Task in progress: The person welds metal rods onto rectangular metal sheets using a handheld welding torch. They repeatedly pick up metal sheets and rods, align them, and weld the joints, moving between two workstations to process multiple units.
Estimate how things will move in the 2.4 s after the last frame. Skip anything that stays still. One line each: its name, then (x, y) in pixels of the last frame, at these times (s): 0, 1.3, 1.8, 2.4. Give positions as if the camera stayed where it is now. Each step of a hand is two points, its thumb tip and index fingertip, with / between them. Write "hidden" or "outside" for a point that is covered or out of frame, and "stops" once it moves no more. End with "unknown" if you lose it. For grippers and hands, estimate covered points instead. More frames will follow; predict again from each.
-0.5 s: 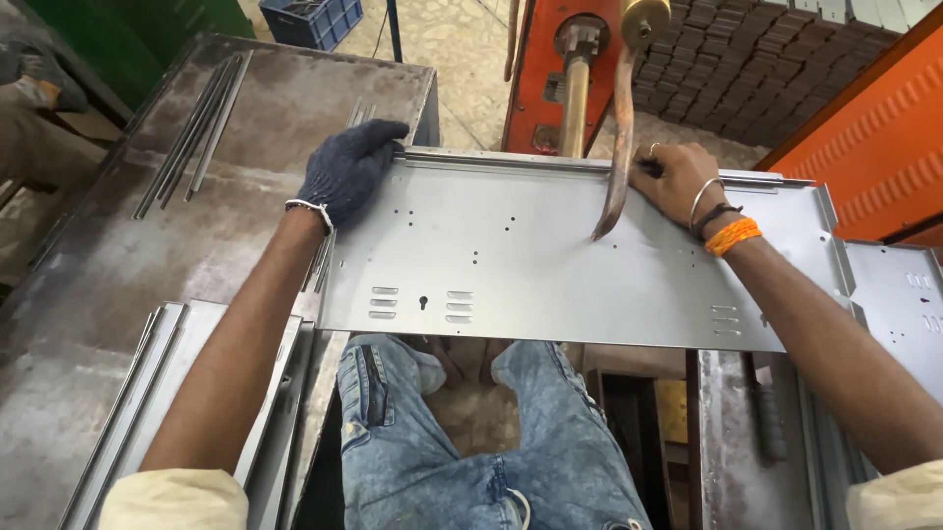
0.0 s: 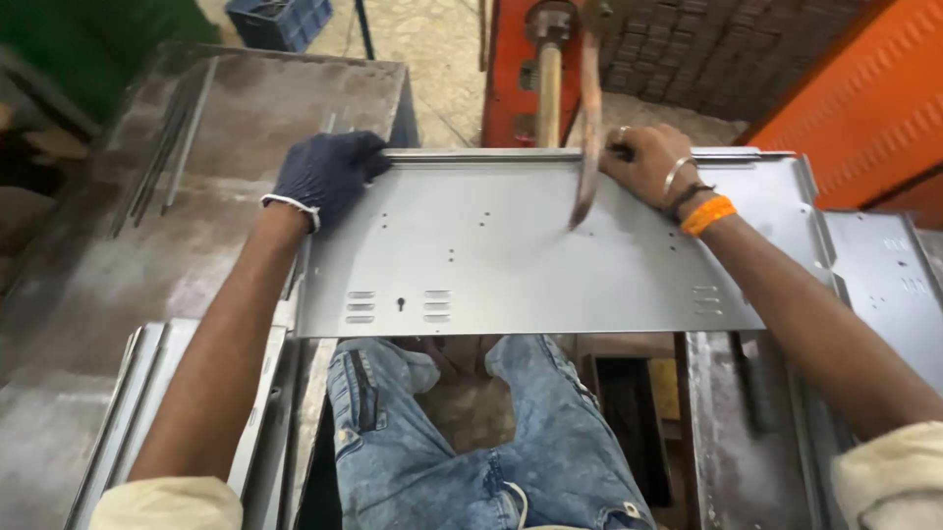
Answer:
gray perforated metal sheet: (560, 246) (549, 276) (547, 273) (538, 302)
long thin metal rod: (567, 156) (552, 168) (546, 170) (539, 195)
left hand: (385, 159)/(380, 149) (380, 166)/(369, 159) (378, 166)/(368, 157) (365, 193)/(362, 184)
right hand: (601, 158)/(611, 149) (734, 177)/(740, 174) (734, 175)/(741, 169) (739, 209)/(744, 210)

